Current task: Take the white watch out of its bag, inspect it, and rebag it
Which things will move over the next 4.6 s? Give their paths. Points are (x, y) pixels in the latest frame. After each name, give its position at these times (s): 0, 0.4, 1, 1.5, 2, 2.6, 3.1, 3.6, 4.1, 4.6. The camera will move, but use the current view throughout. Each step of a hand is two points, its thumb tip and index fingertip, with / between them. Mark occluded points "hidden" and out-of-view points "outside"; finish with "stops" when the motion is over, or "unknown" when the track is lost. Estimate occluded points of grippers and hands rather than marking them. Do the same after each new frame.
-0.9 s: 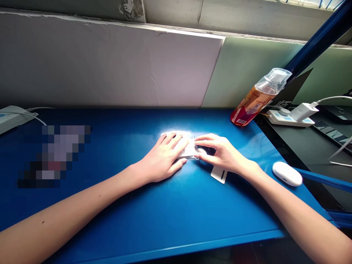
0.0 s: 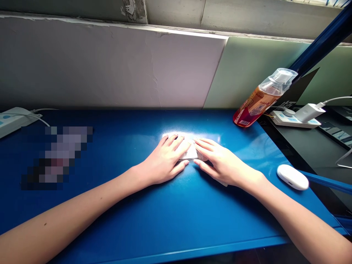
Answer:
clear plastic bag with white paper insert: (190, 150) (190, 151) (190, 152) (196, 153) (192, 143) (194, 149) (197, 157) stops
left hand: (188, 163)/(191, 144) (188, 162)/(192, 144) (188, 161)/(193, 145) (189, 162)/(198, 150) (186, 158)/(191, 141) (185, 158)/(189, 150) (182, 159)/(189, 136) (195, 173)/(192, 144) (193, 175)/(189, 141) (190, 178)/(189, 141)
right hand: (196, 163)/(190, 150) (195, 167)/(188, 146) (198, 155)/(191, 151) (203, 149)/(195, 144) (209, 143)/(203, 140) (206, 147)/(203, 146) (204, 139)/(205, 143) (202, 143)/(201, 136) (202, 172)/(197, 137) (202, 176)/(197, 139)

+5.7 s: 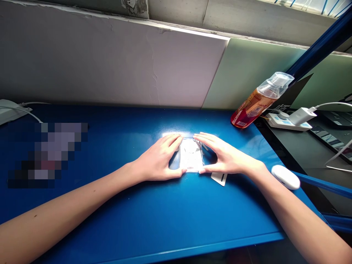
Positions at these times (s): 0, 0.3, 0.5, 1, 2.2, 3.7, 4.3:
clear plastic bag with white paper insert: (191, 155) (190, 150) (188, 148) (189, 150) (189, 149) (190, 150) (189, 153)
left hand: (185, 170)/(188, 139) (178, 157)/(184, 138) (177, 148)/(179, 137) (188, 165)/(179, 140) (185, 164)/(179, 137) (185, 164)/(186, 138) (185, 166)/(185, 144)
right hand: (200, 175)/(193, 138) (200, 156)/(197, 138) (204, 152)/(199, 135) (204, 162)/(200, 138) (205, 158)/(201, 137) (203, 147)/(200, 140) (198, 165)/(194, 146)

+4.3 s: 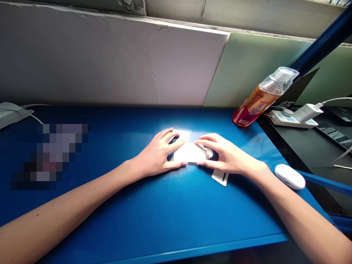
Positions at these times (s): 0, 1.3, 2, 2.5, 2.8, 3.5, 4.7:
left hand: (186, 165)/(186, 144) (185, 163)/(183, 141) (184, 164)/(183, 141) (184, 164)/(183, 143) (184, 165)/(182, 143) (182, 162)/(182, 142) (184, 158)/(183, 141)
right hand: (199, 165)/(194, 145) (198, 164)/(193, 143) (206, 154)/(196, 145) (205, 153)/(193, 146) (205, 154)/(193, 143) (209, 146)/(204, 145) (200, 150)/(198, 146)

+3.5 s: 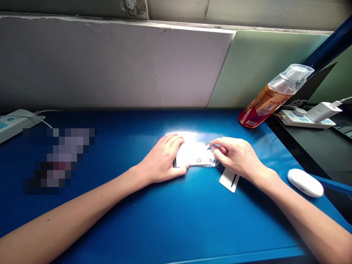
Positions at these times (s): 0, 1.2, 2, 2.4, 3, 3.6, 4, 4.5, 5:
white wristwatch: hidden hidden hidden (210, 149) (209, 150) (216, 149) (221, 133) (215, 137) (205, 150)
clear plastic bag with white paper insert: (194, 155) (192, 151) (193, 153) (192, 152) (191, 152) (192, 152) (193, 153) (193, 152) (182, 146)
left hand: (188, 166)/(187, 145) (190, 162)/(188, 144) (189, 164)/(189, 145) (187, 163)/(188, 143) (187, 163)/(188, 144) (186, 163)/(188, 145) (186, 163)/(187, 143) (186, 153)/(179, 123) (196, 160)/(201, 145)
right hand: (216, 149)/(210, 148) (206, 153)/(204, 149) (208, 155)/(206, 154) (217, 152)/(213, 147) (206, 156)/(199, 142) (210, 154)/(206, 148) (221, 139)/(218, 132) (216, 144)/(213, 136) (207, 157)/(202, 149)

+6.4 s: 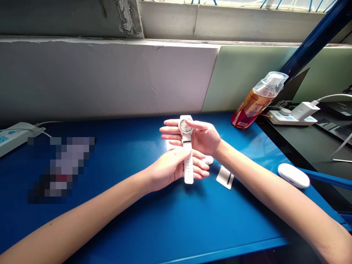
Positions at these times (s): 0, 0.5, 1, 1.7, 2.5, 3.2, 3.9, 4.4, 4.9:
white wristwatch: (186, 128) (188, 128) (189, 130) (191, 127) (192, 125) (191, 123) (193, 125) (191, 129) (194, 128)
left hand: (198, 147)/(209, 159) (198, 149)/(211, 160) (196, 150)/(211, 162) (197, 148)/(211, 162) (197, 149)/(210, 158) (194, 146)/(198, 152) (191, 141)/(204, 144) (204, 157)/(210, 157) (202, 155)/(212, 157)
right hand: (184, 120)/(166, 123) (186, 118)/(167, 124) (187, 117)/(167, 130) (188, 115)/(169, 128) (187, 115)/(169, 126) (194, 113)/(171, 119) (185, 127)/(180, 126) (185, 131)/(171, 127) (194, 132)/(171, 119)

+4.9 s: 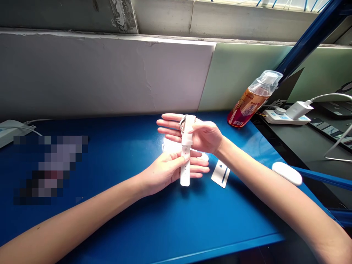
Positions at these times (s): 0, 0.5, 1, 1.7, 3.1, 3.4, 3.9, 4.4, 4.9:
white wristwatch: (188, 127) (187, 127) (188, 125) (188, 123) (191, 120) (186, 129) (183, 138) (184, 141) (184, 143)
left hand: (196, 154)/(206, 156) (197, 157)/(204, 159) (195, 156)/(206, 159) (192, 154)/(202, 156) (200, 162)/(201, 143) (187, 142)/(193, 137) (196, 151)/(200, 155) (197, 151)/(200, 156) (196, 152)/(200, 162)
right hand: (187, 131)/(164, 117) (180, 136)/(162, 123) (182, 120)/(165, 127) (186, 113)/(166, 124) (194, 96)/(176, 108) (182, 114)/(176, 124) (172, 120)/(166, 135) (191, 98)/(161, 121) (190, 101)/(161, 127)

